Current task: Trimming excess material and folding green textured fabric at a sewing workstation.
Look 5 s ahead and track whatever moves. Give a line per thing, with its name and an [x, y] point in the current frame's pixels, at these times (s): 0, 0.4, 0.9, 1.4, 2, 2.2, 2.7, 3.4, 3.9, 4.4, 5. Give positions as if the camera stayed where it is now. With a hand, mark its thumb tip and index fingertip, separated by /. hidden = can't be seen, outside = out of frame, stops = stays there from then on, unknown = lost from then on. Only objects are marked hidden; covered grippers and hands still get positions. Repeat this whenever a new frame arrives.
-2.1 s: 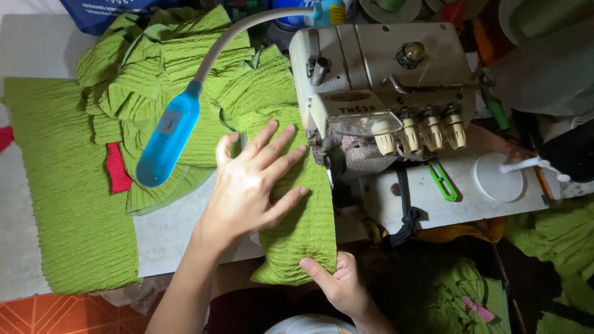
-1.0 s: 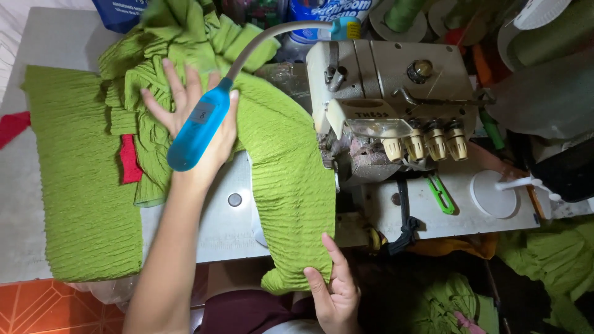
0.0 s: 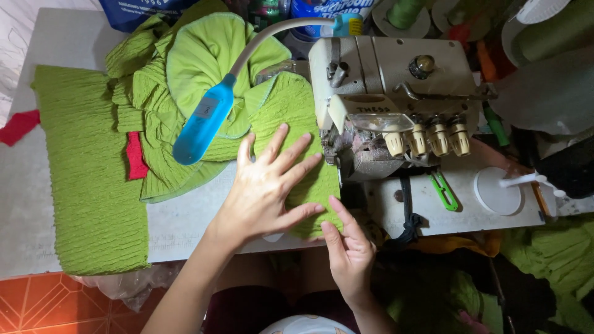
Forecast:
green textured fabric strip: [290, 116] [279, 94] [285, 106] [277, 96] [277, 96] [277, 96] [277, 96] [277, 96] [277, 96] hidden hidden
green textured fabric strip: [90, 172] [90, 172] [90, 172] [91, 170] [218, 213] [297, 204] [316, 214] [318, 218] [303, 201] [295, 174] [298, 159]
left hand: [322, 208]/[320, 155] [319, 176]/[311, 119] [291, 121]/[285, 89] [122, 238]/[109, 242] outside/[283, 331] [320, 328]/[313, 273] [325, 218]/[318, 177] [315, 203]/[317, 162] [312, 155]/[305, 113] [292, 109]/[278, 69] [267, 130]/[270, 122]
right hand: [326, 225]/[332, 200] [326, 198]/[323, 178] [320, 196]/[319, 169] [227, 243]/[214, 241] [197, 163]/[201, 157] [302, 192]/[288, 191] [307, 262]/[296, 254] [308, 262]/[302, 261] [303, 265]/[298, 251] [305, 271]/[335, 233] [319, 262]/[336, 231]

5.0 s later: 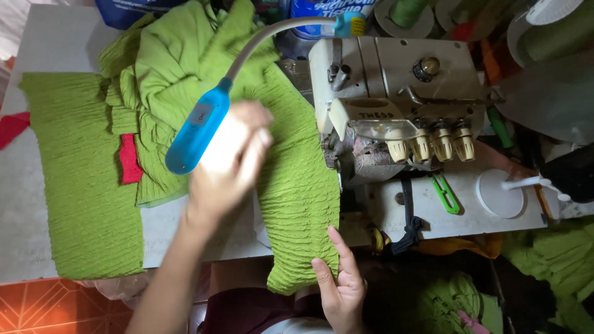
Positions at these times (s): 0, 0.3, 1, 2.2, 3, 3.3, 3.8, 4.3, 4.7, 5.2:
green textured fabric strip: [295, 158] [288, 147] [281, 100] [278, 107] [278, 107] [278, 107] [278, 107] [278, 107] [278, 107] hidden
green textured fabric strip: [82, 176] [82, 176] [82, 176] [81, 167] [280, 207] [314, 206] [318, 217] [317, 212] [304, 210] [295, 182]
left hand: [263, 129]/[267, 121] [321, 240]/[323, 202] [319, 170]/[314, 127] [122, 236]/[108, 237] [312, 317]/[312, 274] [328, 229]/[320, 186] [315, 188]/[318, 151] [314, 208]/[311, 171] [308, 180]/[306, 135] [294, 129]/[284, 88]
right hand: [316, 262]/[334, 231] [320, 250]/[332, 221] [329, 207]/[329, 183] [233, 251]/[217, 241] [304, 189]/[297, 187] [302, 249]/[294, 235] [304, 253]/[293, 246] [302, 260]/[296, 259] [299, 263]/[292, 253] [300, 267]/[295, 261]

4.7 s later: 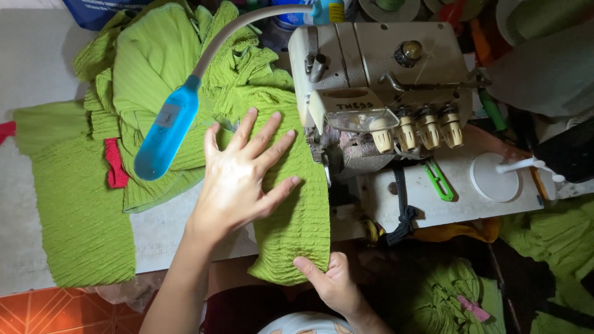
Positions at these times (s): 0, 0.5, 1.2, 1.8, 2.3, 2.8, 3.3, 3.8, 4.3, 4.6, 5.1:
green textured fabric strip: [295, 209] [285, 181] [273, 150] [281, 149] [269, 112] [268, 112] [256, 93] stops
green textured fabric strip: [76, 197] [76, 197] [76, 197] [76, 197] [76, 197] [76, 197] [82, 194] [161, 262] [275, 212] [308, 199] [309, 194]
green thread snips: [438, 181] [438, 181] [438, 181] [438, 181] [438, 181] [438, 181] [443, 168] [446, 178] stops
left hand: [298, 178]/[293, 131] [280, 126]/[269, 84] [313, 223]/[307, 180] [307, 174]/[295, 123] [292, 129]/[276, 80] [268, 81]/[245, 43] [142, 261]/[103, 253] [234, 313]/[235, 315] [298, 331]/[298, 320] [314, 233]/[307, 189] [308, 198]/[304, 159]
right hand: [296, 261]/[288, 251] [297, 264]/[292, 259] [316, 257]/[328, 225] [321, 231]/[326, 207] [315, 195]/[313, 174] [305, 207]/[303, 179] [431, 189]/[443, 177] [185, 245]/[164, 265] [273, 160]/[300, 155] [297, 233]/[292, 243] [301, 236]/[292, 225]

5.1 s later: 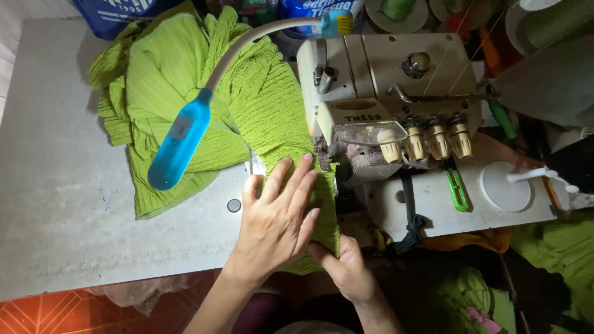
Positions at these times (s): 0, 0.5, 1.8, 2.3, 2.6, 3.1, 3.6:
green textured fabric strip: [317, 204] [308, 216] [295, 175] [286, 155] [284, 136] [285, 108] [275, 87]
left hand: [318, 210]/[314, 171] [308, 190]/[311, 151] [260, 164]/[273, 160] [320, 234]/[323, 208] [324, 228]/[320, 178] [319, 188]/[308, 140] [308, 143]/[303, 94]
right hand: [309, 247]/[301, 235] [311, 268]/[304, 260] [321, 263]/[332, 236] [325, 253]/[331, 229] [330, 237]/[334, 215] [332, 206]/[326, 189] [417, 191]/[407, 188]

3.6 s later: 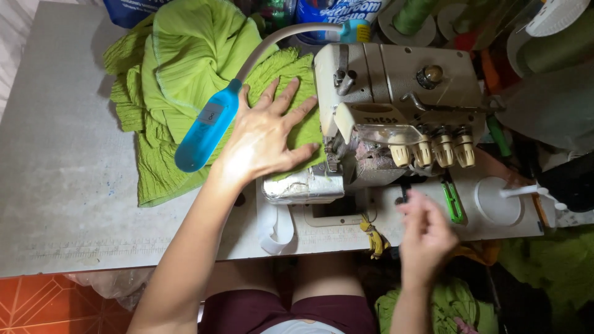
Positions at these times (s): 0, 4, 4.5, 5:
green textured fabric strip: hidden hidden [332, 295] [273, 283]
green textured fabric strip: [288, 88] [343, 254] outside outside
green thread snips: [452, 200] [436, 248] outside outside
left hand: [316, 145]/[314, 97] [293, 278]/[291, 277] [298, 329]/outside [310, 300]/[303, 299]
right hand: [416, 199]/[407, 196] [404, 244]/[408, 238] outside outside

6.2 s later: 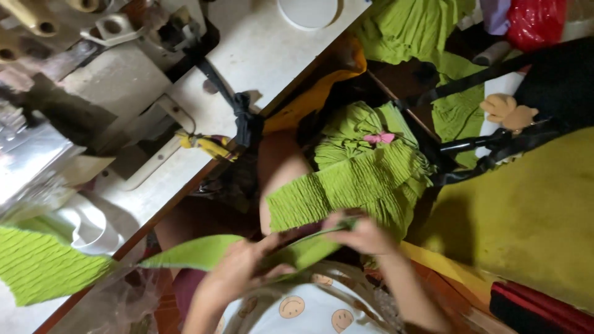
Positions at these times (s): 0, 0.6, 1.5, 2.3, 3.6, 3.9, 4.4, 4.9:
green textured fabric strip: hidden hidden hidden [122, 272] [369, 221] [336, 188] [344, 182] [342, 186]
green textured fabric strip: hidden [95, 262] [141, 261] [339, 188] [337, 189] hidden hidden hidden
green textured fabric strip: [292, 252] [341, 190] [345, 182] hidden hidden hidden hidden hidden
green textured fabric strip: hidden hidden hidden hidden [106, 285] [131, 267] [140, 274] [166, 275]
green thread snips: [345, 223] [423, 145] [294, 219] [425, 143] [487, 174] [425, 145] [276, 209] [295, 226]
left hand: [293, 271]/[295, 243] [238, 216]/[244, 216] [268, 232]/[271, 231] [243, 217]/[242, 228] [214, 292]/[218, 301] [222, 221]/[218, 218] [228, 224]/[234, 236] [277, 250]/[293, 245]
right hand: [330, 235]/[331, 237] [408, 147]/[431, 141] [266, 243]/[270, 219] [412, 141]/[428, 137] [464, 171]/[471, 178] [415, 143]/[425, 143] [274, 218]/[281, 204] [295, 251]/[277, 227]

